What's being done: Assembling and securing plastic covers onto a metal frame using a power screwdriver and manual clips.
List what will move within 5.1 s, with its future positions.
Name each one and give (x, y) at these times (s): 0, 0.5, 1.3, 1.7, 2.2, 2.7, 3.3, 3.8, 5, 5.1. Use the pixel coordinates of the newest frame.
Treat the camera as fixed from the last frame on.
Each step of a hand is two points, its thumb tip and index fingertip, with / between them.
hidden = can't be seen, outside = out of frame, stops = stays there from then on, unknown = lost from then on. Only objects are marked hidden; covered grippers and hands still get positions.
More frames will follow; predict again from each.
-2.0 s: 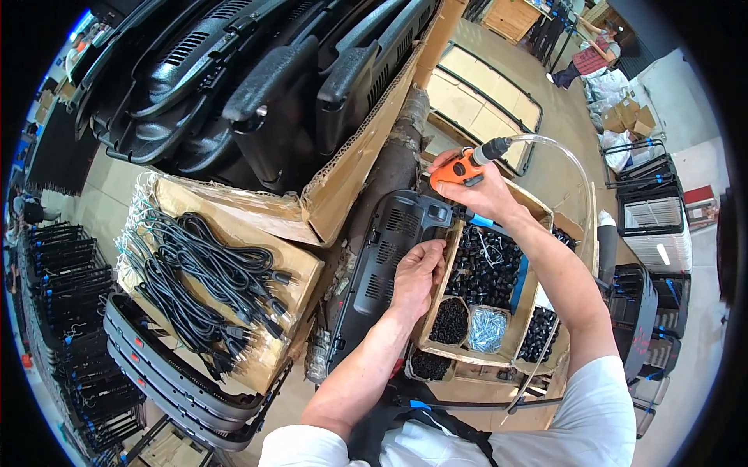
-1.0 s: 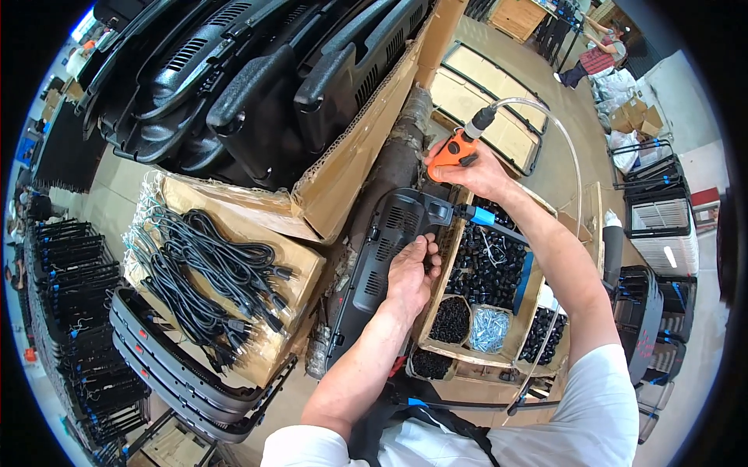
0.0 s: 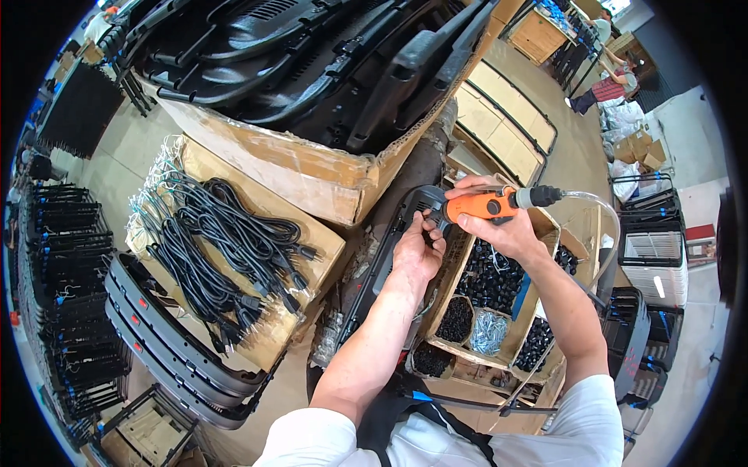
orange pneumatic screwdriver: (482, 205) (444, 186) (442, 178) (454, 172) (555, 457) (477, 413) (469, 365) stops
metal frame with black vented plastic cover: (390, 251) (390, 251) (390, 251) (390, 251) (390, 251) (381, 279) (392, 305) (397, 263) (188, 420) (189, 404)
left hand: (413, 213)/(424, 212) (427, 246)/(435, 243) (404, 330)/(416, 329) (392, 330)/(403, 332) (451, 354)/(451, 356) (446, 393)/(417, 384) (448, 380)/(432, 378) (430, 379)/(432, 372) (150, 379)/(147, 371) (150, 358)/(146, 350)
right hand: (459, 222)/(457, 186) (418, 204)/(419, 186) (415, 198)/(419, 181) (426, 193)/(435, 173) (545, 454)/(567, 430) (481, 408)/(479, 404) (515, 359)/(510, 352) (528, 224)/(532, 229) (310, 458)/(306, 444) (288, 439)/(286, 429)

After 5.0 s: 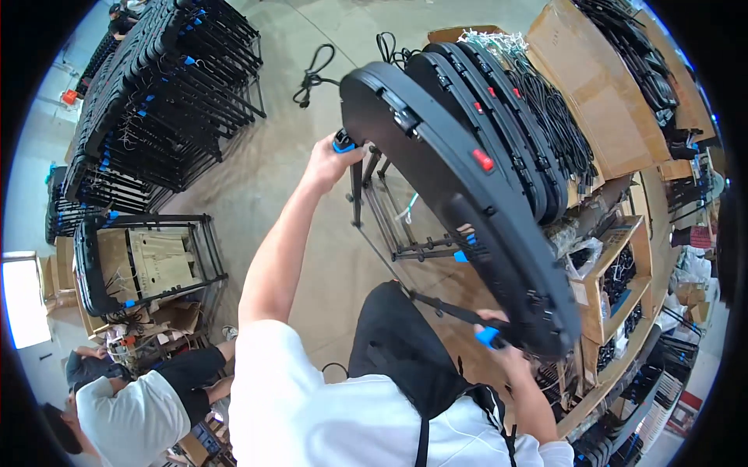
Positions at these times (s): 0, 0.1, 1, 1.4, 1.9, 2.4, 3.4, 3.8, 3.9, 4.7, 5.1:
metal frame with black vented plastic cover: (473, 204) (448, 199) (486, 193) (486, 193) (486, 193) (486, 193) (486, 193) hidden hidden hidden hidden
black metal frame with blue clips: hidden hidden hidden (580, 465) (569, 465) outside (659, 320) (654, 303) (652, 310) (625, 289) (641, 316)
black pneumatic drill: hidden hidden hidden (566, 389) (566, 389) (566, 389) (566, 389) (566, 389) (566, 389) (557, 394) (574, 450)
left hand: (366, 154)/(363, 145) (364, 142)/(361, 133) (377, 296)/(381, 297) (450, 280)/(448, 275) (563, 375)/(561, 368) outside (574, 232)/(561, 231) (554, 215)/(543, 208) (553, 209)/(543, 197) (602, 248)/(598, 237) (608, 414)/(605, 414)
right hand: (492, 333)/(494, 318) (461, 311)/(461, 300) (497, 394)/(492, 398) (577, 449)/(570, 451) outside (478, 450)/(477, 436) (572, 459)/(571, 458) (593, 424)/(592, 424) (591, 422)/(591, 420) (554, 386)/(552, 390) (568, 451)/(562, 452)

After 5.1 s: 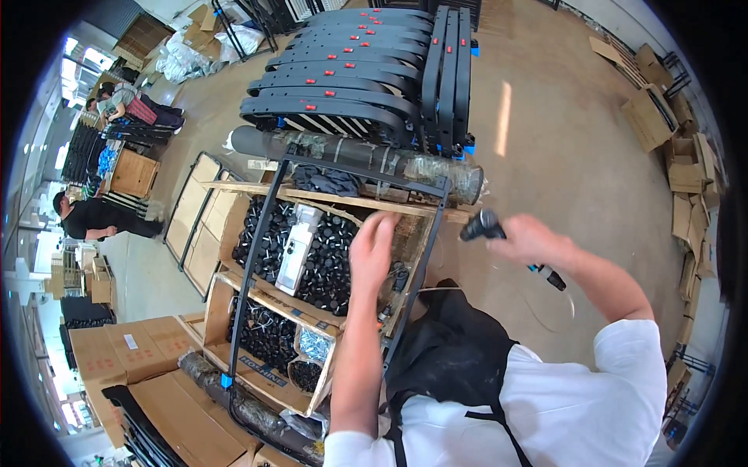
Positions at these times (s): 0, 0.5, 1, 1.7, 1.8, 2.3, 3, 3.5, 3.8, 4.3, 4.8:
black pneumatic drill: (489, 226) (459, 183) (459, 190) (400, 147) (335, 133) (255, 136) (250, 139) (253, 144) (257, 141) (223, 183) (206, 292)
left hand: (385, 224)/(390, 216) (453, 162)/(464, 161) (455, 172)/(463, 170) (389, 123)/(398, 120) (322, 113)/(334, 111) (243, 122)/(250, 119) (237, 128)/(247, 123) (240, 134)/(250, 130) (242, 131)/(251, 127) (206, 176)/(216, 171) (190, 286)/(197, 280)
right hand: (495, 246)/(501, 241) (465, 198)/(481, 196) (464, 208)/(479, 208) (406, 167)/(417, 166) (348, 152)/(364, 151) (264, 143)/(276, 142) (263, 146)/(275, 144) (269, 151)/(281, 149) (272, 150)/(280, 149) (236, 195)/(245, 188) (220, 298)/(229, 290)

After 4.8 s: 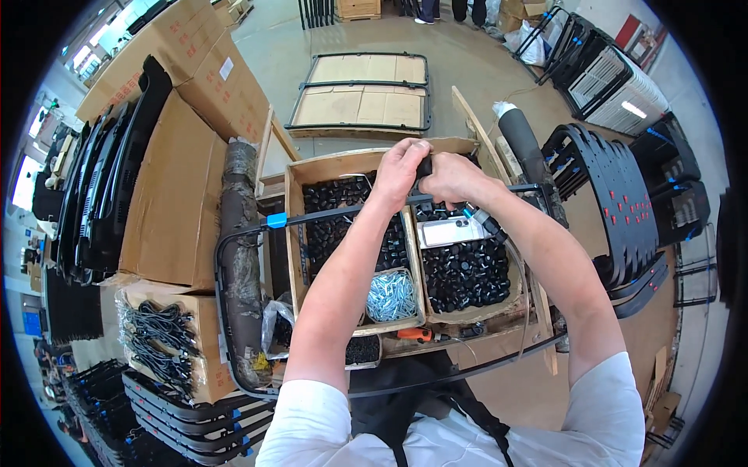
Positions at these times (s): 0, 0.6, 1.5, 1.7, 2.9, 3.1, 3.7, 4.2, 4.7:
black pneumatic drill: (424, 167) (423, 169) (415, 173) (416, 171) (458, 398) (456, 398) (455, 399) (462, 400) (381, 344)
left hand: (424, 144)/(431, 149) (421, 149)/(428, 150) (417, 153)/(426, 156) (416, 150)/(425, 154) (466, 389)/(473, 384) (463, 390)/(470, 384) (463, 396)/(469, 389) (470, 400)/(475, 394) (356, 317)/(364, 311)
right hand: (429, 188)/(441, 196) (426, 189)/(440, 198) (425, 195)/(428, 195) (425, 194)/(428, 193) (458, 414)/(472, 410) (457, 412)/(472, 406) (455, 414)/(463, 405) (460, 412)/(470, 400) (387, 369)/(391, 326)

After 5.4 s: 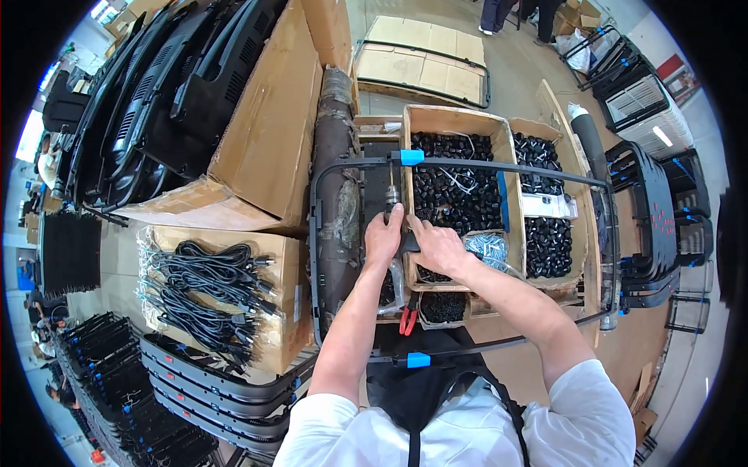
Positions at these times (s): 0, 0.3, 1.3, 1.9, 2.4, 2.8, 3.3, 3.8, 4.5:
black pneumatic drill: (404, 238) (405, 235) (407, 233) (413, 244) (424, 236) (425, 231) (423, 231) (425, 236) (441, 363)
left hand: (398, 206)/(393, 220) (399, 204)/(388, 216) (407, 204)/(380, 213) (415, 218)/(392, 226) (422, 210)/(399, 216) (423, 206)/(398, 212) (423, 204)/(398, 209) (425, 208)/(400, 213) (436, 350)/(429, 339)
right hand: (415, 256)/(414, 218) (414, 251)/(416, 215) (410, 253)/(413, 226) (419, 263)/(422, 234) (430, 254)/(434, 224) (431, 250)/(433, 214) (429, 247)/(428, 223) (431, 252)/(430, 229) (447, 385)/(446, 364)

